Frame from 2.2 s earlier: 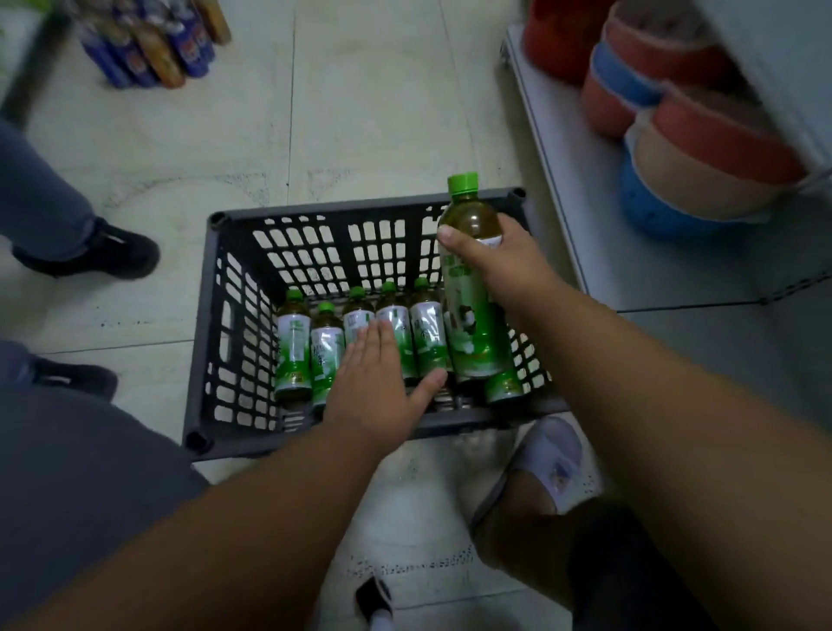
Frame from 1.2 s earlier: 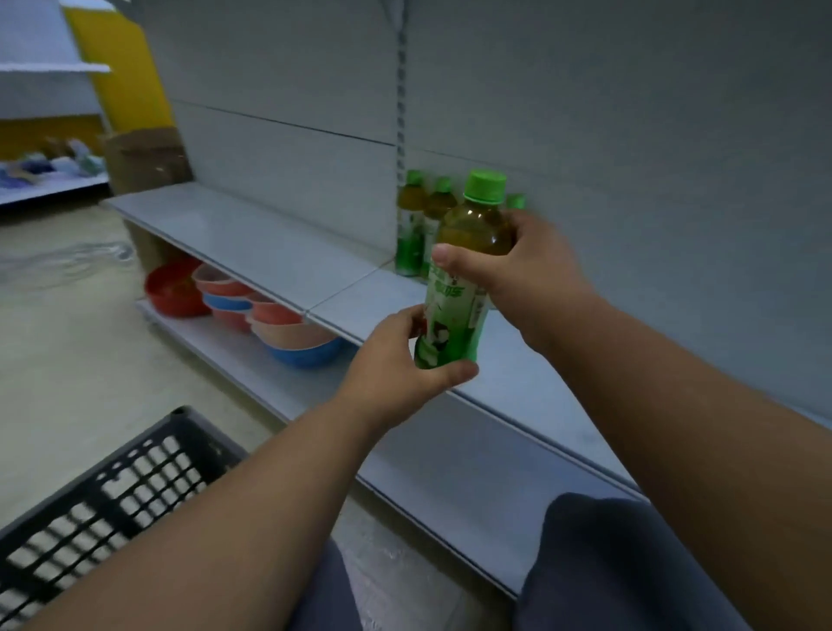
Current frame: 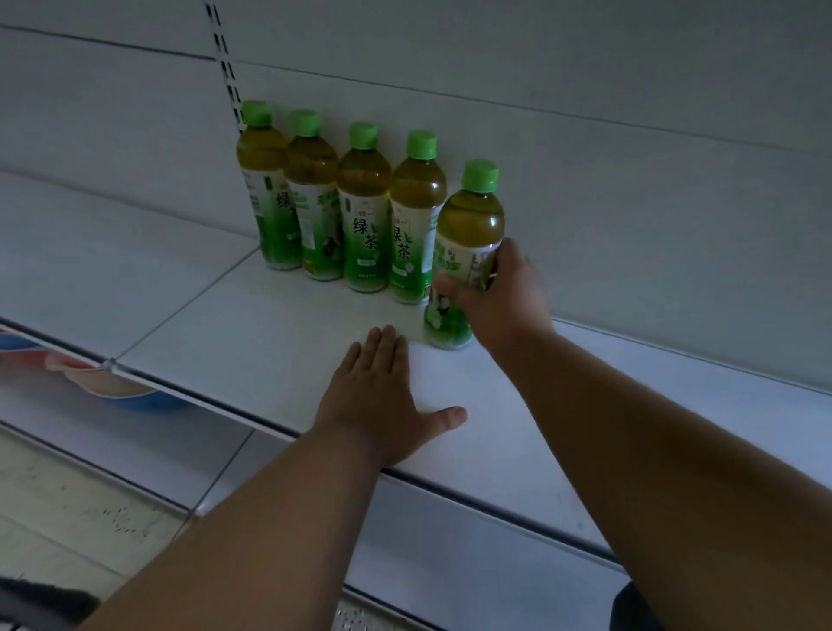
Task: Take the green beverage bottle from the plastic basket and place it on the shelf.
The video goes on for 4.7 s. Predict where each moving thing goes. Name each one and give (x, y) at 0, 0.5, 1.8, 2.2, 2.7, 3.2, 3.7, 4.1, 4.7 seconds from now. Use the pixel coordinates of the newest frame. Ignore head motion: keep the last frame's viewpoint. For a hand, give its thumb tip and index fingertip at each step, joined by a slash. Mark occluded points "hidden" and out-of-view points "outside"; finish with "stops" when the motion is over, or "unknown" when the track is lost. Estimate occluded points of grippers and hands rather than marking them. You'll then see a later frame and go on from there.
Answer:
green tea bottle: (463, 260) (472, 232) hidden hidden hidden hidden hidden (473, 224) (473, 224)
green tea bottle: outside outside outside outside outside outside outside hidden (189, 214)
left hand: (460, 404)/(397, 324) (463, 403)/(400, 323) outside outside outside outside outside outside (276, 335)/(230, 281)
right hand: (432, 283)/(472, 260) (443, 262)/(487, 235) outside outside outside outside outside unknown

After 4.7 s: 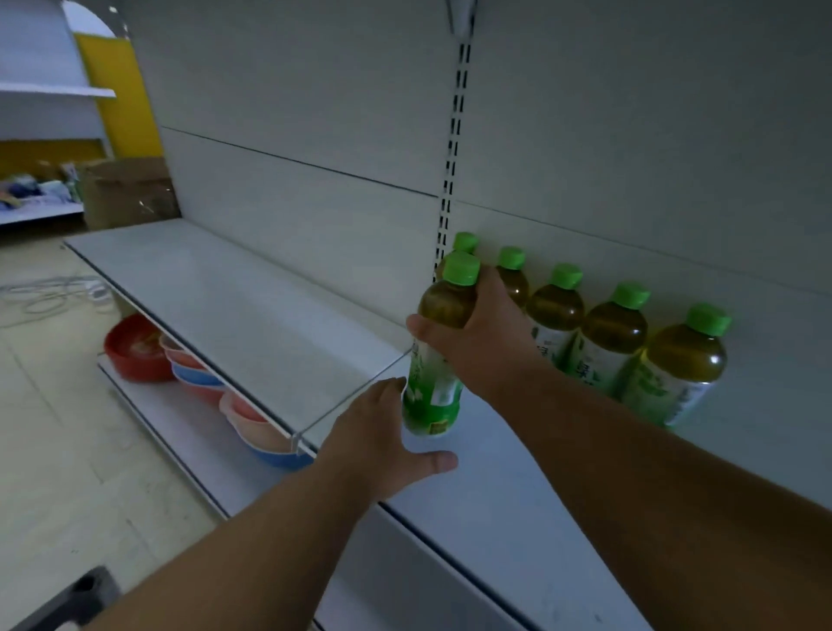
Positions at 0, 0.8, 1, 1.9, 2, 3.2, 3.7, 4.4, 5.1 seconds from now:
green tea bottle: (441, 346) (438, 322) stops
green tea bottle: outside outside outside outside outside outside outside hidden (530, 402)
left hand: (461, 458)/(414, 385) (452, 440)/(387, 375) (452, 441)/(387, 376) outside outside outside outside outside (549, 513)/(476, 416)
right hand: (404, 315)/(449, 279) (426, 348)/(455, 342) (429, 361)/(462, 345) outside outside outside outside unknown

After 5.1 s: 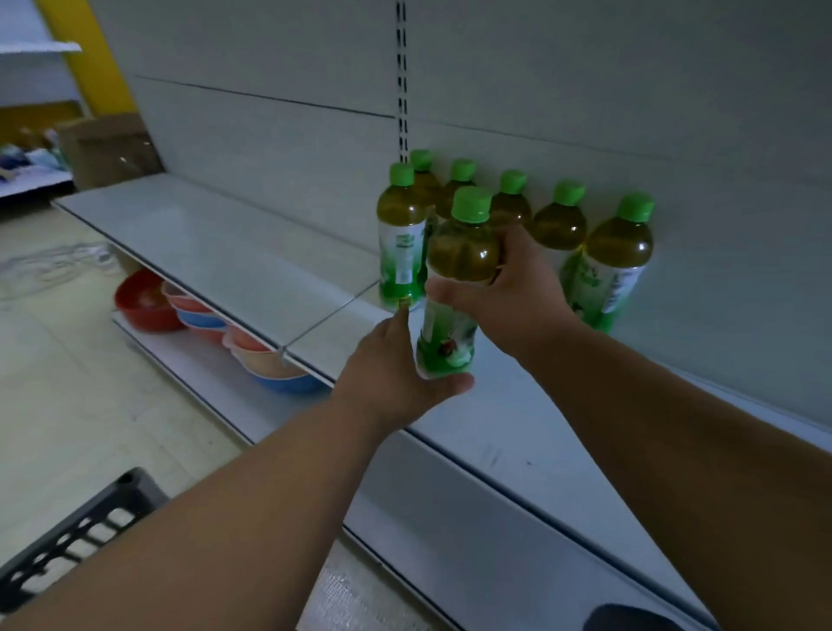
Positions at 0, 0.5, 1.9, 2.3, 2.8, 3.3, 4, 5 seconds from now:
green tea bottle: (456, 286) (440, 285) (434, 258) stops
green tea bottle: outside outside outside outside outside outside outside (492, 296)
left hand: (480, 381)/(429, 316) (465, 376)/(394, 313) outside outside outside outside outside (493, 409)/(439, 341)
right hand: (424, 282)/(468, 234) (424, 327)/(453, 298) outside outside outside outside outside (454, 297)/(484, 269)

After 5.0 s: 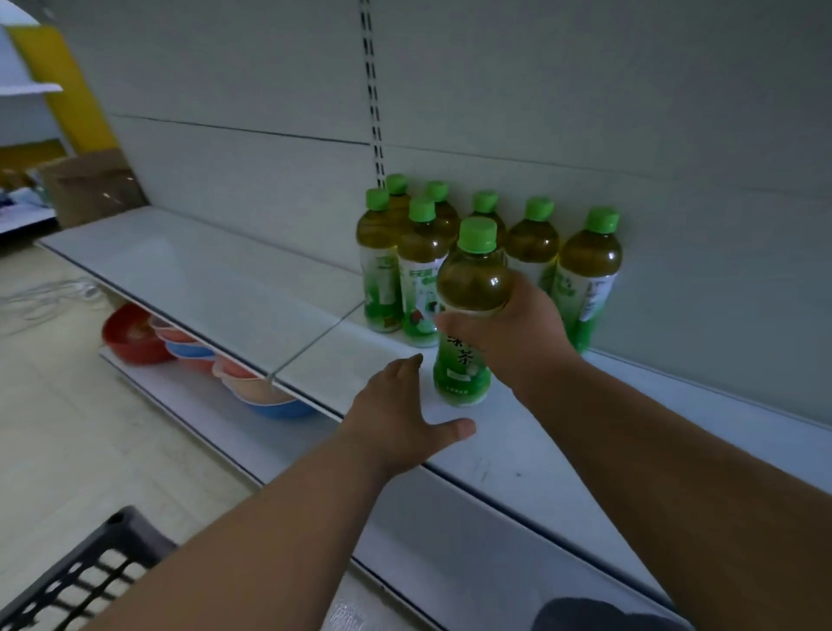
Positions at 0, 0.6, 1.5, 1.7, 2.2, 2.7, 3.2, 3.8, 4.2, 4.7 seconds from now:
green tea bottle: outside outside outside outside outside outside outside outside outside (423, 438)
left hand: (478, 422)/(423, 357) (477, 406)/(416, 351) (309, 519)/(268, 427) outside outside outside outside outside outside (460, 608)/(363, 435)
right hand: (431, 315)/(459, 287) (451, 353)/(490, 321) (317, 472)/(314, 393) outside/(91, 568) outside outside outside outside outside (380, 504)/(430, 387)

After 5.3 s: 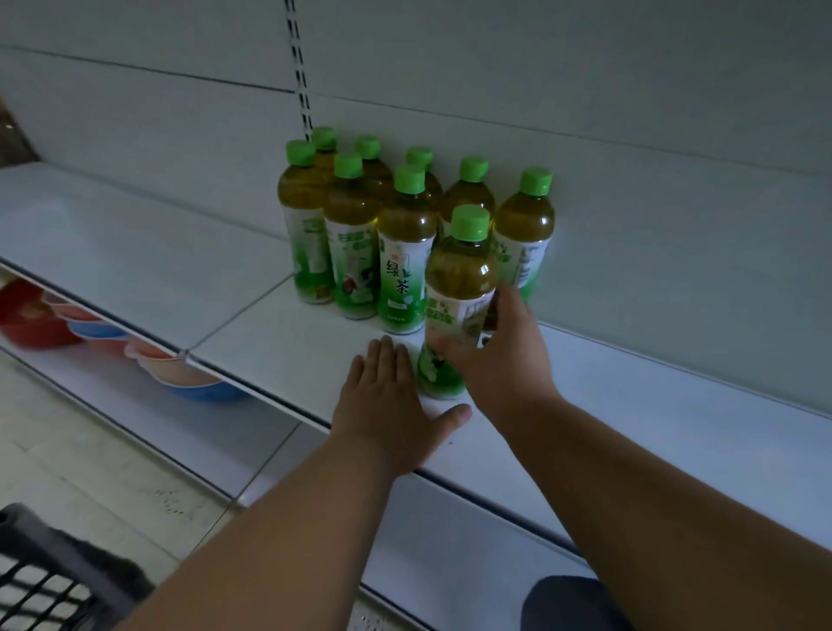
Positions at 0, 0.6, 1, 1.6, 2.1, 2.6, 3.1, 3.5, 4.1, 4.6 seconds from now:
green tea bottle: (456, 304) (454, 259) (458, 268) stops
green tea bottle: outside outside outside outside outside outside outside outside outside (415, 330)
left hand: (466, 402)/(398, 336) (465, 401)/(399, 334) (322, 461)/(277, 378) outside outside outside outside outside outside (412, 484)/(328, 369)
right hand: (429, 339)/(465, 300) (432, 310)/(470, 292) (342, 411)/(361, 345) outside outside outside outside outside outside (360, 366)/(424, 278)

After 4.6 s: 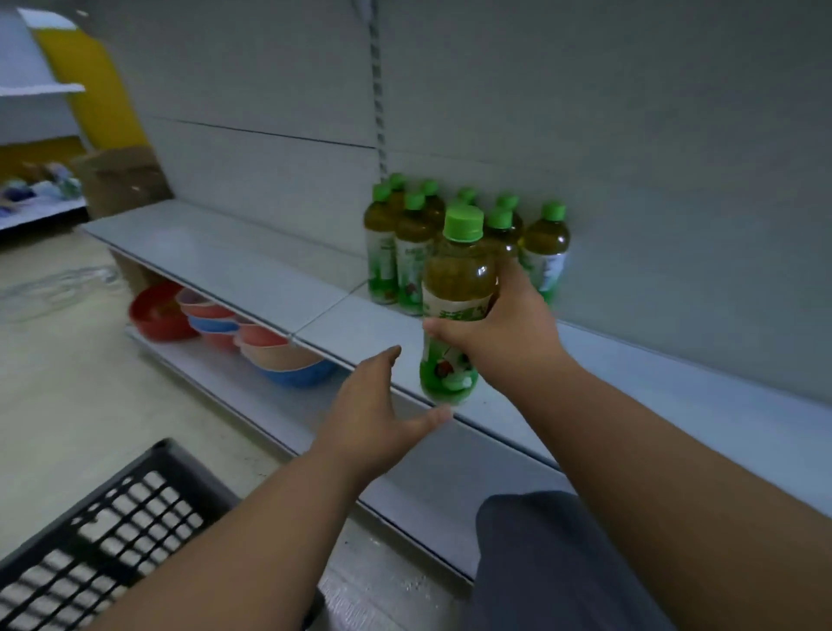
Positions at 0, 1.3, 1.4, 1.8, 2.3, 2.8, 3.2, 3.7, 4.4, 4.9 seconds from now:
green tea bottle: (456, 306) (534, 279) (527, 284) stops
green tea bottle: outside outside outside outside outside outside outside outside (38, 526) (268, 371)
left hand: (452, 406)/(397, 336) (526, 388)/(475, 338) (509, 390)/(463, 338) (311, 474)/(260, 411) outside outside outside outside outside (293, 482)/(233, 404)
right hand: (423, 322)/(462, 272) (512, 323)/(553, 310) (512, 333)/(549, 316) (304, 448)/(317, 378) outside outside outside outside outside/(9, 520) (206, 423)/(266, 357)

